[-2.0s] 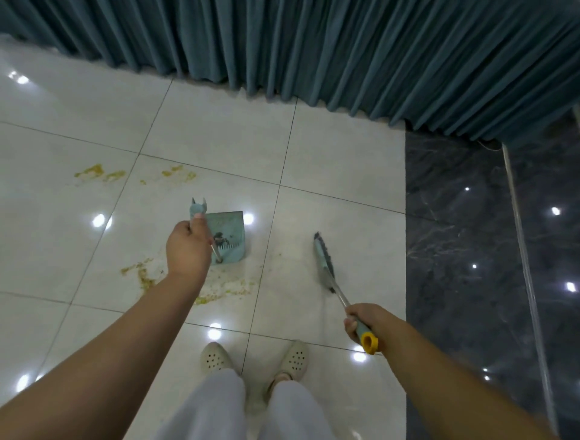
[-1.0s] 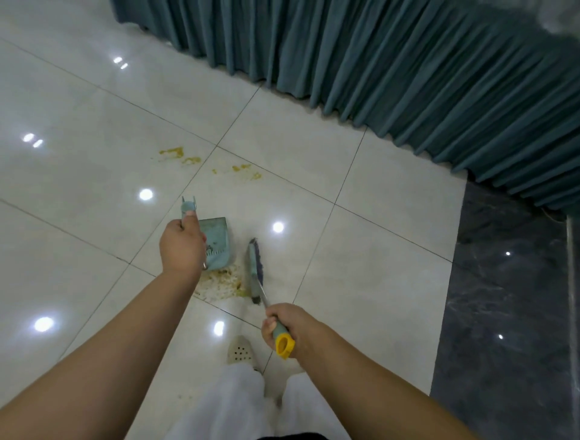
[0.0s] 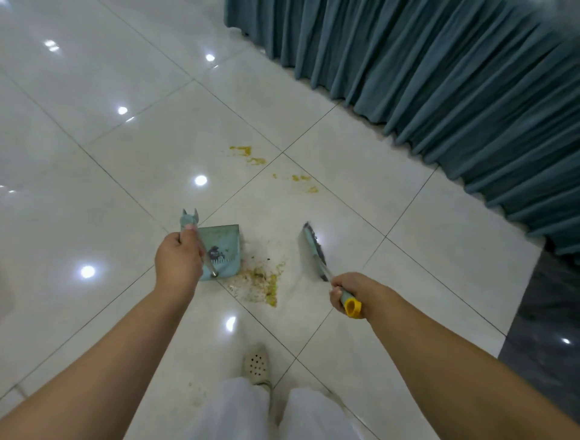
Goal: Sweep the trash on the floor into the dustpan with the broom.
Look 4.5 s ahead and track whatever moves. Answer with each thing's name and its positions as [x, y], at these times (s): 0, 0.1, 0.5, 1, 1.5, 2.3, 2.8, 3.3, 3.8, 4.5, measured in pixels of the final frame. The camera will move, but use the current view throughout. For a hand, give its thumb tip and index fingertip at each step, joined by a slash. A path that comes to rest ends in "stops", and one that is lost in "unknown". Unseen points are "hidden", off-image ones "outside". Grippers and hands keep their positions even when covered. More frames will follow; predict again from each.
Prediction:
teal long-handled dustpan: [218, 251] [213, 251] [203, 245] [201, 231] [168, 237] [192, 244] [181, 190] [145, 177] [164, 198] [118, 189]
teal broom with yellow-tipped handle: [320, 263] [307, 260] [281, 247] [276, 231] [245, 202] [270, 254] [266, 207] [220, 231] [248, 259] [174, 271]
pile of yellow food scraps: [257, 283] [257, 283] [257, 283] [257, 283] [257, 283] [267, 277] [242, 255] [209, 247] [209, 262] [176, 267]
left hand: [187, 221]/[200, 242] [183, 220]/[195, 242] [171, 218]/[185, 240] [160, 215]/[181, 234] [114, 229]/[142, 243] [132, 215]/[160, 237] [140, 145]/[157, 170] [135, 122]/[137, 151] [160, 154]/[158, 180] [117, 149]/[108, 177]
right hand: [330, 286]/[330, 289] [317, 290]/[317, 292] [317, 274]/[318, 275] [310, 259]/[313, 266] [288, 223]/[293, 226] [325, 266]/[331, 269] [310, 237]/[313, 241] [237, 294]/[244, 296] [223, 329]/[231, 330] [125, 352]/[136, 345]

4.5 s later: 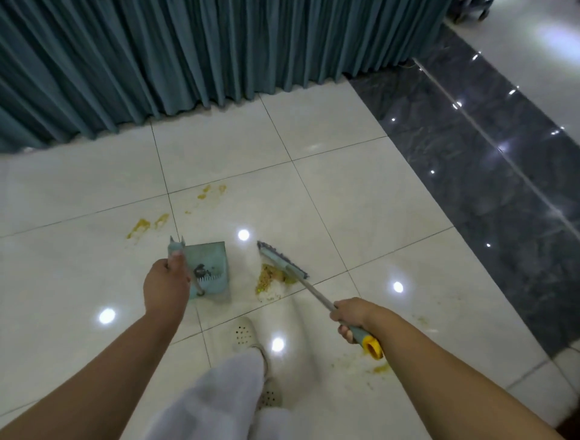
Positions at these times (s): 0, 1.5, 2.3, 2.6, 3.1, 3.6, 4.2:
teal long-handled dustpan: [206, 268] [115, 211] [123, 220] [129, 224] [134, 216] [170, 201] [307, 170]
teal broom with yellow-tipped handle: [287, 267] [193, 264] [190, 248] [196, 247] [204, 248] [231, 246] [385, 215]
pile of yellow food scraps: [272, 279] [185, 247] [184, 243] [257, 276] stops
left hand: [172, 247]/[186, 274] [103, 192]/[102, 212] [112, 197]/[109, 218] [113, 194]/[120, 216] [119, 186]/[124, 210] [165, 162]/[167, 188] [297, 147]/[294, 168]
right hand: [335, 318]/[330, 313] [194, 299]/[191, 303] [187, 284]/[185, 281] [200, 285]/[195, 285] [208, 287]/[204, 293] [243, 283]/[239, 285] [396, 249]/[396, 252]

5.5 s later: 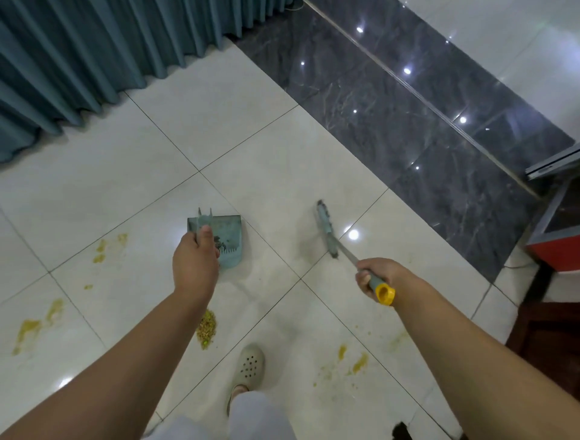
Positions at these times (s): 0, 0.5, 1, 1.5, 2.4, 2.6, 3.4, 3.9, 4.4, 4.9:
teal long-handled dustpan: [224, 239] [188, 220] [92, 261] outside outside outside outside outside outside outside
teal broom with yellow-tipped handle: [329, 236] [324, 215] [226, 228] [152, 334] outside outside outside [77, 405] [108, 436] outside
left hand: [201, 223]/[213, 245] [162, 216]/[181, 232] [43, 259]/[76, 274] outside outside outside outside outside outside outside
right hand: [357, 269]/[360, 271] [342, 226]/[343, 227] [247, 265]/[247, 267] [203, 402]/[203, 398] outside outside outside outside outside outside

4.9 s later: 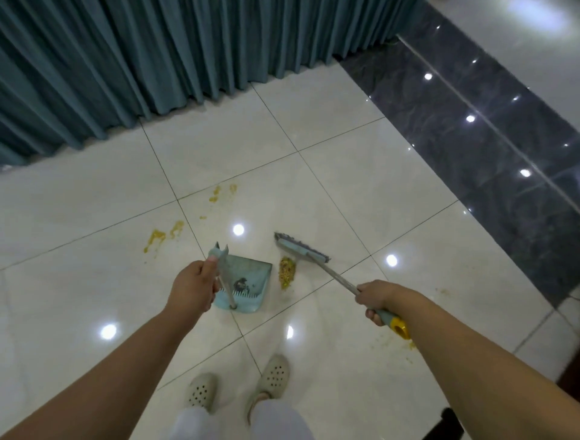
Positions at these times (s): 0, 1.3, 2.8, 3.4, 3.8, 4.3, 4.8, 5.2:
teal long-handled dustpan: [242, 282] [207, 318] [194, 324] [183, 335] [181, 341] [167, 353] [150, 361] [126, 367]
teal broom with yellow-tipped handle: [306, 252] [277, 293] [246, 296] [258, 309] [220, 331] [232, 318] [195, 340] [218, 334]
pile of yellow food scraps: [286, 271] [254, 291] [223, 306] [193, 326] [189, 330] [177, 345] [157, 351] [135, 357]
left hand: [215, 250]/[220, 276] [200, 294]/[190, 313] [189, 294]/[179, 315] [178, 305]/[163, 329] [182, 301]/[168, 323] [160, 319]/[144, 343] [146, 323]/[130, 347] [115, 331]/[97, 355]
right hand: [360, 300]/[357, 301] [309, 344]/[311, 355] [290, 367]/[290, 362] [307, 376]/[306, 375] [272, 399]/[271, 404] [279, 384]/[278, 388] [270, 403]/[271, 410] [248, 385]/[247, 395]

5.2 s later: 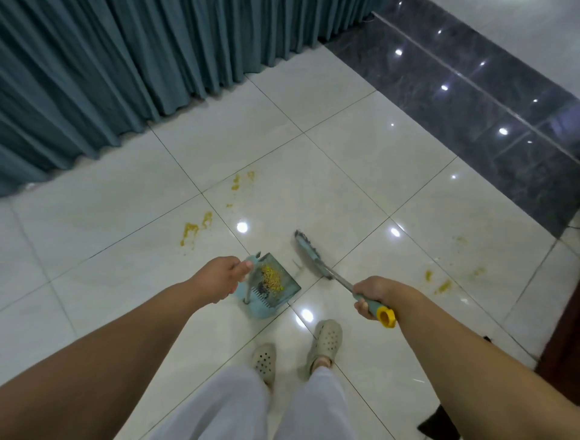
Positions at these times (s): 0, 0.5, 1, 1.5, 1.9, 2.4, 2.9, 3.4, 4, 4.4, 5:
teal long-handled dustpan: [266, 286] [266, 288] [257, 318] [260, 342] [241, 357] [223, 351] [170, 371] [127, 407] outside outside outside
teal broom with yellow-tipped handle: [318, 262] [293, 277] [308, 290] [288, 321] [300, 300] [246, 329] [237, 322] [167, 367] [151, 399] [133, 412] [132, 430]
pile of yellow food scraps: [271, 278] [270, 280] [263, 310] [265, 333] [246, 346] [228, 342] [176, 362] [130, 398] [85, 430] outside outside
left hand: [252, 260]/[240, 281] [247, 263]/[237, 285] [232, 293]/[221, 319] [220, 318]/[212, 341] [194, 326]/[175, 353] [197, 322]/[177, 344] [149, 350]/[122, 378] [113, 376]/[90, 398] [62, 412]/[36, 434] [36, 426]/outside outside
right hand: [355, 295]/[358, 301] [371, 308]/[374, 313] [352, 320]/[355, 329] [365, 349]/[367, 354] [344, 326]/[349, 336] [338, 346]/[341, 348] [287, 363]/[289, 371] [265, 415]/[270, 420] outside outside outside

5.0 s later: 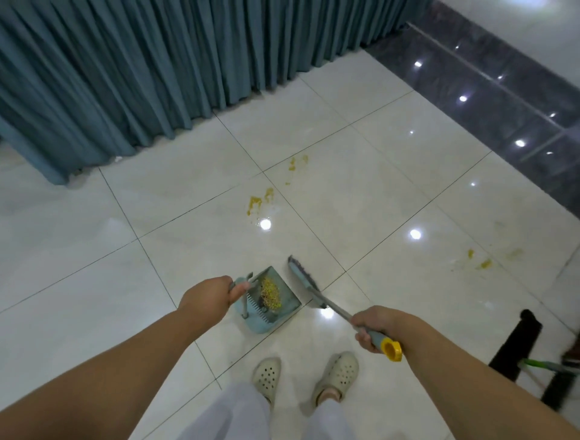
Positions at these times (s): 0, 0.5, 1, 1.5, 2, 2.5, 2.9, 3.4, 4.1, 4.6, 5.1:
teal long-handled dustpan: [266, 300] [263, 314] [250, 355] [241, 388] [218, 431] [196, 417] [141, 426] outside [207, 304] [325, 292] [411, 307]
teal broom with yellow-tipped handle: [310, 287] [307, 297] [322, 317] [272, 375] [309, 354] [283, 365] [177, 402] [157, 376] [258, 301] [368, 306] [457, 356]
pile of yellow food scraps: [270, 293] [266, 306] [256, 345] [248, 377] [222, 418] [201, 405] [144, 414] outside [211, 296] [332, 289] [421, 308]
left hand: [249, 281]/[228, 298] [237, 296]/[218, 315] [199, 342]/[181, 372] [188, 369]/[173, 400] [141, 414]/outside [116, 411]/outside [114, 408]/outside [77, 387]/[65, 435] [205, 294]/[177, 322] [328, 272]/[295, 287] [423, 278]/[382, 271]
right hand: [353, 327]/[356, 332] [372, 336]/[377, 341] [354, 353]/[359, 360] [348, 413]/[355, 420] [354, 386]/[361, 397] [313, 398]/[316, 407] [232, 437]/outside [191, 427]/outside [301, 349]/[299, 354] [408, 370]/[404, 373] outside

